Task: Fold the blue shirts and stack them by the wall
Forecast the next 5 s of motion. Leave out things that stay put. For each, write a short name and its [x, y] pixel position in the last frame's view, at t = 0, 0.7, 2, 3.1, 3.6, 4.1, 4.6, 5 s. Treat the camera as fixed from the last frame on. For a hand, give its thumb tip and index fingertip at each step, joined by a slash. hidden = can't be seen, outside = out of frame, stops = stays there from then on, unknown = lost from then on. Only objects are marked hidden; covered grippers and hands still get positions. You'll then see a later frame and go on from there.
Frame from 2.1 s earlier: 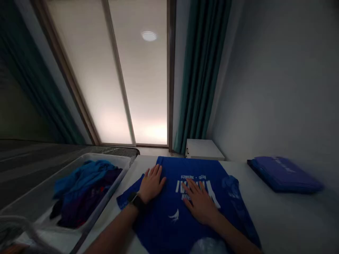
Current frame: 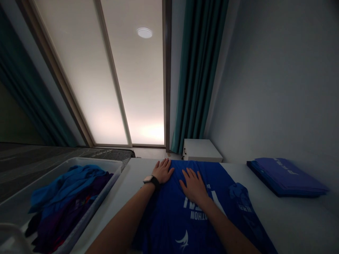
blue marathon T-shirt: [197, 214] [197, 214] [197, 214] [197, 214] [200, 211] [197, 210] stops
left hand: [174, 168]/[172, 161] [173, 169]/[168, 160] [190, 192]/[189, 179] [218, 199]/[221, 199] [218, 198]/[221, 198] [222, 204]/[228, 198] [222, 204]/[228, 198] [220, 191]/[226, 190]
right hand: [180, 179]/[183, 169] [182, 177]/[186, 168] [217, 198]/[211, 186] [247, 195]/[238, 191] [253, 198]/[256, 204] [273, 217]/[260, 199] [235, 205]/[234, 189] [243, 206]/[239, 193]

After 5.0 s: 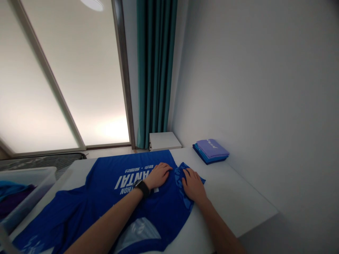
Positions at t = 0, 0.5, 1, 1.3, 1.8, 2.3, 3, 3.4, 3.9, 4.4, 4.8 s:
left hand: [168, 172]/[173, 171] [178, 168]/[177, 167] [176, 166]/[176, 164] [179, 170]/[181, 165] [178, 199]/[179, 180] [177, 195]/[178, 183] [130, 199]/[136, 185] [131, 198]/[137, 185] [138, 195]/[145, 188] [149, 190]/[152, 194] [150, 192]/[151, 194]
right hand: [184, 179]/[183, 170] [182, 177]/[182, 169] [183, 188]/[184, 175] [184, 187]/[185, 174] [193, 179]/[191, 172] [198, 182]/[195, 175] [194, 180]/[191, 171] [161, 190]/[154, 179] [174, 196]/[169, 187] [189, 205]/[184, 201] [185, 206]/[185, 207]

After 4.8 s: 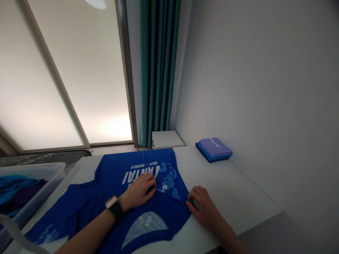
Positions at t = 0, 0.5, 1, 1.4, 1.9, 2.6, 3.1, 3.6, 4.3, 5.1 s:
left hand: [155, 188]/[156, 189] [154, 186]/[156, 189] [154, 187]/[155, 189] [154, 183]/[159, 179] [170, 163]/[171, 163] [170, 162]/[171, 161] [167, 160]/[170, 160] [167, 159]/[169, 159] [167, 161]/[171, 161] [170, 164]/[173, 160]
right hand: [189, 201]/[189, 203] [189, 197]/[191, 203] [175, 167]/[171, 162] [174, 166]/[172, 165] [174, 164]/[173, 165] [176, 162]/[176, 165] [174, 161]/[176, 165] [176, 161]/[176, 164] [181, 160]/[179, 162] [182, 159]/[179, 160]

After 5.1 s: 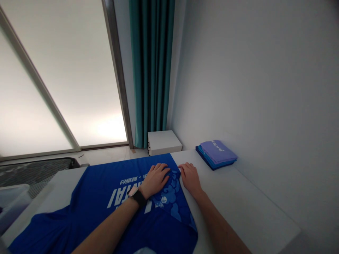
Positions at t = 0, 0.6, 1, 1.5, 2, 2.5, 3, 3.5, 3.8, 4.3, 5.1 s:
left hand: [169, 176]/[172, 170] [173, 183]/[172, 170] [173, 183]/[173, 170] [173, 183]/[174, 170] [178, 190]/[181, 177] [179, 193]/[183, 180] [180, 194]/[183, 179] [179, 193]/[178, 175] [175, 184]/[174, 172] [172, 182]/[172, 170] [185, 221]/[188, 197]
right hand: [182, 169]/[178, 169] [181, 173]/[176, 168] [173, 199]/[171, 182] [177, 213]/[177, 188] [180, 207]/[177, 190] [180, 172]/[178, 173] [179, 172]/[179, 173] [179, 171]/[180, 172] [179, 170]/[180, 173] [179, 169]/[180, 172] [185, 170]/[181, 171]

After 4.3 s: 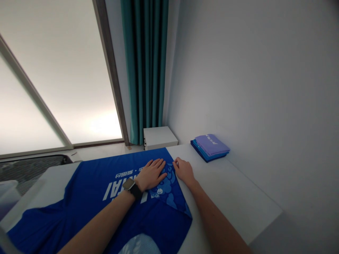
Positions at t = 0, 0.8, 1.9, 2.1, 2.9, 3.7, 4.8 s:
left hand: [167, 174]/[167, 163] [179, 208]/[182, 187] [177, 209]/[181, 186] [165, 206]/[172, 185] [94, 172]/[92, 162] [96, 168]/[89, 161] [93, 169]/[89, 162]
right hand: [174, 162]/[175, 165] [179, 162]/[176, 163] [185, 210]/[177, 190] [185, 211]/[177, 191] [157, 156]/[159, 150] [158, 156]/[164, 149] [143, 183]/[149, 168]

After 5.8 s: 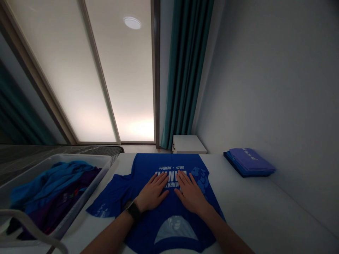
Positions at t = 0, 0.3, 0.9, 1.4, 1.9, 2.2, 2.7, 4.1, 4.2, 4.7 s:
left hand: [169, 192]/[172, 178] [169, 191]/[171, 177] [136, 176]/[141, 174] [94, 169]/[105, 168] [89, 169]/[100, 167] [124, 175]/[130, 174] [127, 177]/[132, 176] [132, 170]/[134, 171] [134, 169]/[135, 170] [128, 174]/[132, 170]
right hand: [175, 188]/[175, 174] [173, 201]/[174, 184] [172, 202]/[174, 185] [131, 205]/[126, 207] [110, 205]/[108, 208] [142, 191]/[142, 195] [127, 217]/[128, 211] [153, 170]/[151, 170] [155, 168]/[152, 165] [157, 170]/[154, 164]

